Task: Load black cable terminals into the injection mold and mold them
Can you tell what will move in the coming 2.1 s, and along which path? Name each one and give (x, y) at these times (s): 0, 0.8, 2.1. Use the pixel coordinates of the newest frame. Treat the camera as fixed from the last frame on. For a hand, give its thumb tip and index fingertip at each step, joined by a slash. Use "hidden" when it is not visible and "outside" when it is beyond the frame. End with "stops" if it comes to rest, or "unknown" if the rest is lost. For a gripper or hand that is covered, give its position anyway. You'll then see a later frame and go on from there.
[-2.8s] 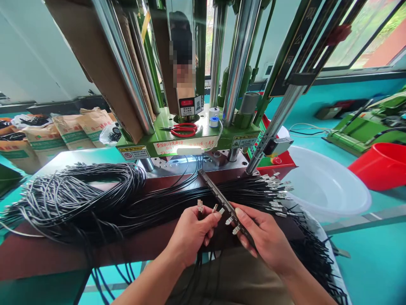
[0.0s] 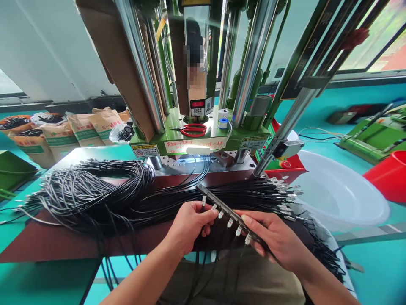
slotted metal terminal holder bar: (232, 217) (231, 217) (219, 221)
left hand: (222, 210)/(215, 214) (211, 205)/(209, 208) (180, 181)/(180, 189)
right hand: (242, 217)/(229, 210) (240, 219)/(228, 211) (234, 233)/(230, 230)

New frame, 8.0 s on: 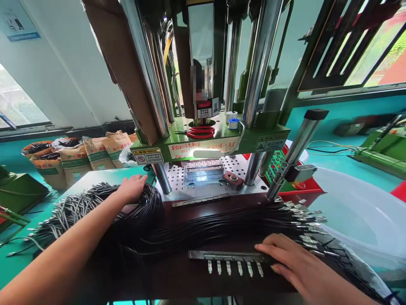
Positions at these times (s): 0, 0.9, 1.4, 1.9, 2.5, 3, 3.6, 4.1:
slotted metal terminal holder bar: (232, 256) (205, 165) hidden hidden hidden (204, 168) stops
small bunch of black cables with metal terminals: (236, 281) (208, 193) (208, 194) (207, 197) stops
left hand: (138, 186)/(147, 179) (190, 160)/(190, 167) unknown
right hand: (274, 262)/(254, 248) (223, 157)/(219, 157) (217, 157)/(214, 153) (213, 167)/(212, 168) (203, 174)/(206, 171) (212, 169)/(211, 169) (216, 167)/(216, 166) (217, 171)/(214, 169)

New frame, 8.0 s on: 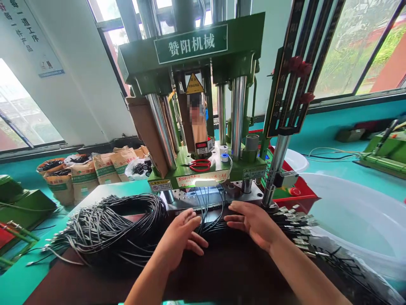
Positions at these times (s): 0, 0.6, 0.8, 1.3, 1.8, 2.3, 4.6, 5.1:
small bunch of black cables with metal terminals: (208, 208) (205, 211) (196, 209) (203, 206) stops
large bundle of straight black cables: (217, 227) (217, 227) (217, 227) (207, 233) (200, 236) (197, 235) (203, 227) (216, 232)
left hand: (201, 216)/(195, 208) (212, 245)/(211, 232) (236, 294)/(248, 302) (185, 263)/(190, 228) (182, 247)/(183, 237) (183, 245)/(183, 239) (178, 230)/(177, 224) (186, 253)/(186, 238)
right hand: (230, 204)/(230, 205) (205, 216)/(204, 214) (198, 212)/(197, 209) (225, 242)/(218, 220) (207, 238)/(202, 225) (205, 237)/(205, 232) (233, 229)/(227, 227) (295, 226)/(286, 222)

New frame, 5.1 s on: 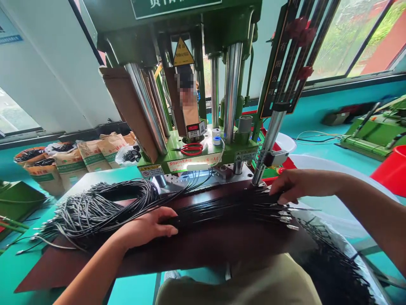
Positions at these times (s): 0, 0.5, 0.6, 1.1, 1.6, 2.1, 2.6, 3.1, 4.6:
slotted metal terminal holder bar: (189, 191) (189, 191) (189, 191) (189, 191) (189, 191) (189, 191) (189, 191) (189, 191) (247, 202)
small bunch of black cables with metal terminals: hidden hidden hidden hidden (253, 244) (237, 235) (229, 240) (230, 244) (218, 258)
left hand: (177, 232)/(178, 219) (185, 228)/(182, 221) (185, 227)/(181, 220) (187, 239)/(186, 231) (254, 268)/(262, 268) (239, 258)/(233, 256) (241, 243)/(241, 243) (238, 241)/(240, 243) (229, 231)/(226, 234)
right hand: (280, 201)/(272, 198) (265, 229)/(249, 210) (254, 231)/(238, 212) (286, 210)/(295, 220) (269, 209)/(258, 206) (250, 217)/(245, 218) (218, 207)/(216, 201) (220, 202)/(219, 203) (257, 218)/(249, 203)

